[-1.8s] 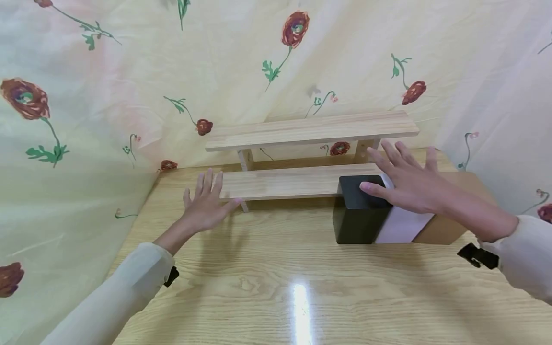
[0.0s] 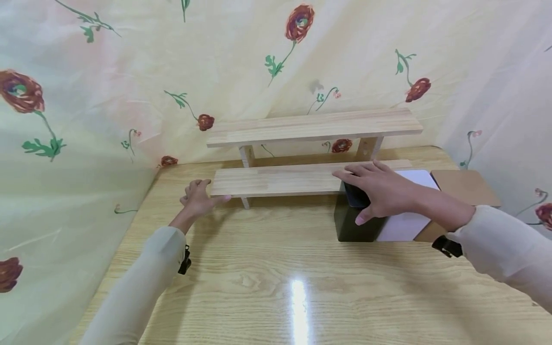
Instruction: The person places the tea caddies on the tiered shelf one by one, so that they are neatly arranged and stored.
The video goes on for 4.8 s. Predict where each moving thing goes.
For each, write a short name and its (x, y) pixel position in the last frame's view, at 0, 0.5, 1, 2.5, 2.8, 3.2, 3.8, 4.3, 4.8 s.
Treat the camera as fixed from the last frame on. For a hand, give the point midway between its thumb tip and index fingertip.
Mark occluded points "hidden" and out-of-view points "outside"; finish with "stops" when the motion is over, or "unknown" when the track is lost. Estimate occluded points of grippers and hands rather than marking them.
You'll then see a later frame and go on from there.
black tea caddy: (361, 209) (361, 209) (361, 208) (324, 189) (315, 189) (301, 183) (284, 165) (271, 151) (266, 150)
right hand: (353, 198) (354, 201) (354, 200) (310, 182) (300, 180) (285, 173) (269, 153) (258, 139) (253, 137)

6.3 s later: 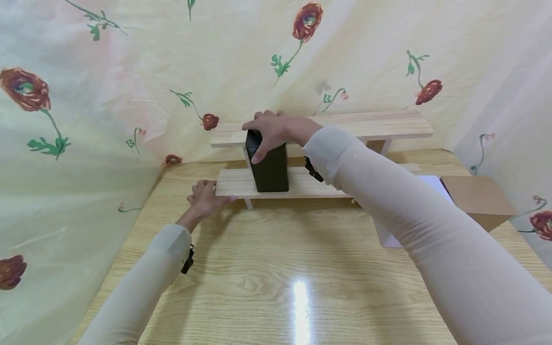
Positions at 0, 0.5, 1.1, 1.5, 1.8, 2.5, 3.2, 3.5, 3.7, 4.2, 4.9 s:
white tea caddy: (414, 206) (414, 206) (414, 206) (414, 206) (414, 206) (414, 206) (414, 206) (404, 214) (407, 214) (408, 213) (395, 207)
right hand: (255, 144) (262, 137) (299, 147) (327, 156) (350, 167) (387, 197) (402, 204) (401, 204) (402, 204) (403, 205) (388, 200)

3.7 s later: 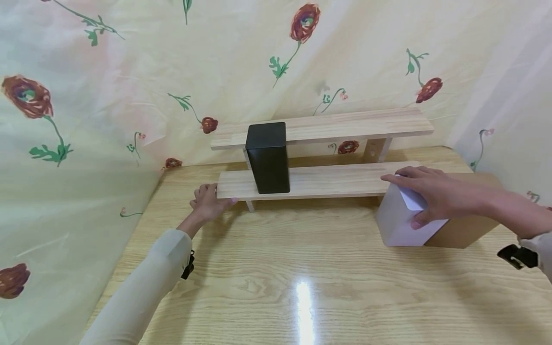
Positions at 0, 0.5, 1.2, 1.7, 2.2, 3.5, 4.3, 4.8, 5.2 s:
white tea caddy: (413, 211) (413, 211) (398, 206) (385, 194) (372, 170) (334, 154) stops
right hand: (406, 204) (406, 204) (391, 199) (377, 187) (363, 159) (320, 139) (318, 137) (345, 132) (363, 141)

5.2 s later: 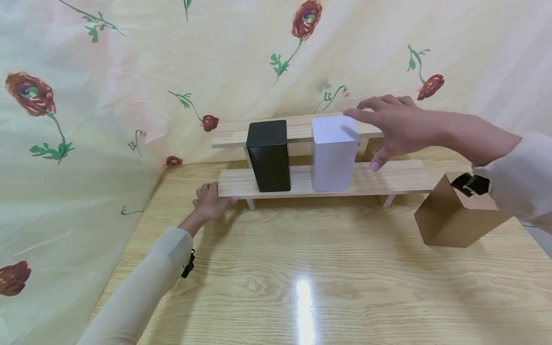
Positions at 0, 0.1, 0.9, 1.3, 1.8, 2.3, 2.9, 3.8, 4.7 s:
gold tea caddy: (460, 211) (460, 211) (460, 211) (460, 211) (460, 211) (464, 208) (462, 209) (459, 203) (448, 180)
right hand: (366, 139) (367, 141) (406, 169) (427, 182) (446, 202) (452, 201) (457, 209) (463, 206) (456, 184)

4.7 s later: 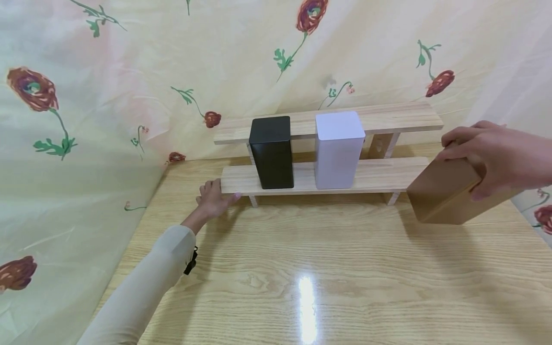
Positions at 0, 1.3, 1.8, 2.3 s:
gold tea caddy: (458, 184) (418, 151) (411, 153) (411, 154)
right hand: (464, 185) (417, 145) (406, 145) (407, 146)

